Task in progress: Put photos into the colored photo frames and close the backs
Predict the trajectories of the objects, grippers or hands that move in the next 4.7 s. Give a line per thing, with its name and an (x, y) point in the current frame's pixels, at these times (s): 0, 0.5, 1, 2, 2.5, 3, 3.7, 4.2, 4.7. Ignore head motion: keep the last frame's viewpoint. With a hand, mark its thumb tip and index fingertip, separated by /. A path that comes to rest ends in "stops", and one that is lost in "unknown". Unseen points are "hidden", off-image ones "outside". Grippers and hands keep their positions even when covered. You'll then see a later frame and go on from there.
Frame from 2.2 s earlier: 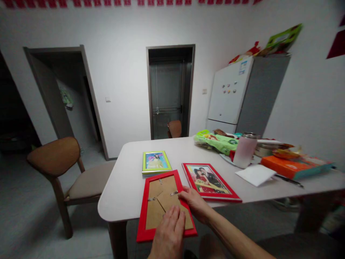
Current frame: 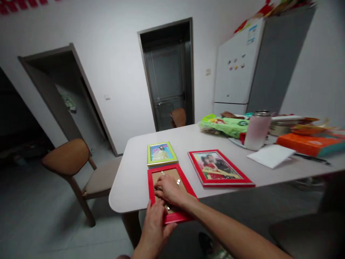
red photo frame: (170, 191) (162, 193) (164, 192) (163, 192) (168, 190) (163, 191) (171, 192) (166, 193) (166, 193)
brown backing board with stand: (170, 189) (158, 194) (160, 193) (129, 192) (125, 198) (105, 203) stops
purple wedding photo with cream back: hidden hidden hidden (171, 188) (171, 188) (168, 182) (149, 195) (147, 197) (136, 182)
left hand: (174, 222)/(170, 203) (174, 229)/(168, 205) (174, 225)/(169, 207) (127, 194)/(125, 186) (124, 203)/(121, 190) (185, 203)/(182, 182) (135, 212)/(134, 200) (144, 219)/(143, 199) (141, 193)/(142, 180)
right hand: (157, 190)/(157, 188) (162, 175)/(162, 176) (164, 177)/(162, 174) (173, 181)/(171, 174) (186, 182)/(186, 170) (179, 179)/(182, 164) (189, 183)/(188, 178) (174, 186)/(172, 177) unknown

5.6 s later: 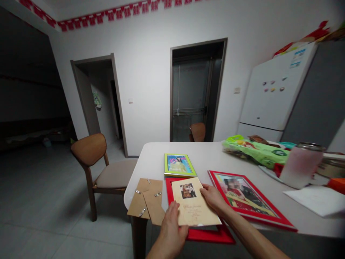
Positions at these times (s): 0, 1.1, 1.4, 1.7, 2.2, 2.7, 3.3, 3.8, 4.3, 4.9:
red photo frame: (195, 207) (195, 207) (195, 207) (195, 207) (195, 207) (191, 205) (191, 206) (190, 205) (189, 206) (187, 207)
brown backing board with stand: (147, 198) (148, 195) (158, 196) (189, 204) (192, 204) (192, 205) (192, 207) (192, 205) (189, 203) (181, 202)
left hand: (183, 228)/(178, 204) (137, 218)/(139, 201) (156, 218)/(157, 200) (192, 231)/(188, 214) (183, 225)/(183, 213) (194, 242)/(185, 215) (194, 245)/(185, 216) (193, 245)/(185, 215) (192, 247)/(186, 218) (192, 249)/(186, 219)
right hand: (200, 191)/(192, 187) (152, 213)/(153, 201) (174, 211)/(169, 195) (211, 219)/(201, 206) (204, 219)/(196, 206) (203, 222)/(197, 209) (202, 203)/(200, 204) (197, 231)/(189, 232) (180, 203)/(176, 203) (174, 198)/(174, 204)

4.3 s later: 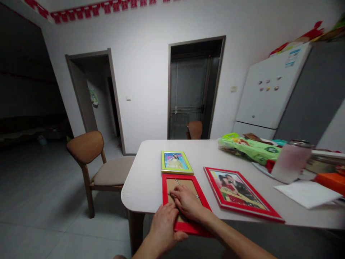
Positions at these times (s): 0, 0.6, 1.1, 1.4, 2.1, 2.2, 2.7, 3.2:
red photo frame: (184, 201) (183, 202) (183, 202) (185, 202) (204, 187) (220, 179) (236, 185) (236, 185)
purple wedding photo with cream back: hidden hidden hidden hidden (206, 176) (220, 178) (236, 185) (236, 184)
left hand: (187, 240)/(182, 212) (187, 241)/(181, 213) (187, 243)/(178, 212) (193, 245)/(184, 211) (209, 186)/(200, 177) (213, 180)/(198, 168) (224, 197)/(218, 185) (178, 176)/(176, 168)
right hand: (176, 198)/(172, 198) (170, 194)/(170, 199) (176, 181)/(176, 183) (179, 176)/(179, 180) (212, 194)/(203, 187) (234, 185)/(228, 178) (255, 185)/(248, 181) (187, 174)/(186, 163)

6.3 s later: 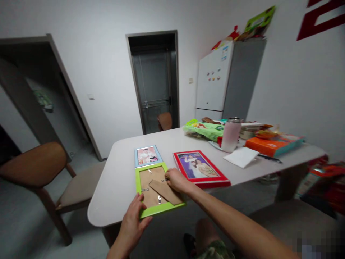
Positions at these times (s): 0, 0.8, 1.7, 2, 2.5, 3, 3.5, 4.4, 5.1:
brown backing board with stand: (157, 187) (148, 190) (149, 192) (147, 191) (149, 190) (126, 188) (112, 201) (82, 214) (82, 214)
blue photo of woman in gown with cream back: hidden hidden hidden hidden hidden (155, 175) (155, 175) (133, 185) (130, 200)
left hand: (148, 216)/(148, 211) (150, 222)/(146, 214) (150, 223)/(147, 209) (149, 222)/(147, 211) (149, 223)/(147, 207) (123, 194)/(123, 185) (104, 208)/(103, 198) (133, 191)/(133, 176) (112, 221)/(112, 210)
right hand: (169, 180)/(167, 181) (144, 190)/(144, 191) (152, 177)/(148, 172) (161, 203)/(154, 200) (160, 195)/(155, 185) (145, 189)/(143, 182) (170, 185)/(167, 175) (166, 178)/(164, 164) (165, 186)/(163, 179)

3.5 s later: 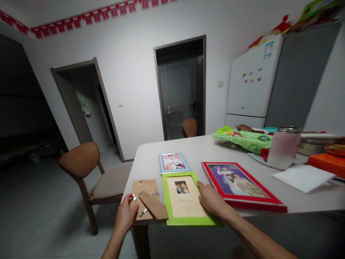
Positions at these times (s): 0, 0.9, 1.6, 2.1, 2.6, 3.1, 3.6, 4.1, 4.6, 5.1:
brown backing board with stand: (147, 199) (141, 203) (141, 203) (141, 203) (141, 203) (141, 203) (141, 203) (141, 203) (145, 199) (180, 201)
blue photo of woman in gown with cream back: (186, 196) (166, 187) (160, 201) (160, 196) (172, 192) (187, 196) (186, 197) (184, 200) (187, 198) hidden
left hand: (135, 204)/(134, 195) (167, 193)/(166, 179) (145, 218)/(143, 208) (163, 220)/(164, 195) (165, 194)/(160, 186) (181, 222)/(176, 202) (189, 236)/(180, 207) (171, 238)/(170, 207) (141, 220)/(141, 204) (179, 221)/(182, 213)
right hand: (202, 194)/(197, 184) (199, 186)/(195, 172) (196, 195)/(193, 187) (166, 191)/(161, 188) (180, 187)/(176, 180) (194, 187)/(186, 181) (193, 186)/(190, 187) (187, 191)/(186, 187) (153, 212)/(150, 198) (197, 211)/(191, 202)

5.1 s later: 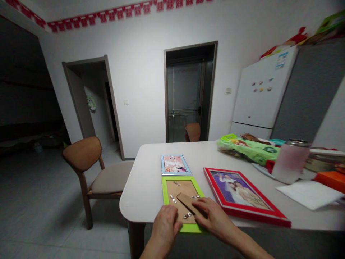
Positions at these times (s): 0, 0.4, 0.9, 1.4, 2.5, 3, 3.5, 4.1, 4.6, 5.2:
lime green photo frame: (185, 201) (183, 199) (186, 200) (186, 200) (184, 204) (182, 205) (186, 197) (252, 182) (244, 180) (242, 172)
brown backing board with stand: (185, 201) (186, 197) (188, 200) (191, 199) (180, 202) (181, 200) (213, 195) hidden hidden hidden
blue photo of woman in gown with cream back: hidden hidden hidden hidden hidden hidden hidden (251, 181) (242, 180) (240, 171)
left hand: (178, 222)/(181, 215) (186, 235)/(182, 217) (185, 232)/(181, 211) (184, 231)/(179, 209) (182, 240)/(176, 213) (181, 245)/(175, 214) (188, 226)/(191, 207) (226, 187)/(215, 175) (205, 179)/(199, 170) (182, 190)/(178, 180)
right hand: (197, 215)/(191, 205) (194, 205)/(189, 199) (198, 196)/(196, 200) (188, 219)/(185, 223) (175, 190)/(173, 191) (174, 180)/(176, 182) (210, 185)/(206, 185) (257, 172)/(251, 168) (242, 175)/(242, 169) (223, 195)/(222, 180)

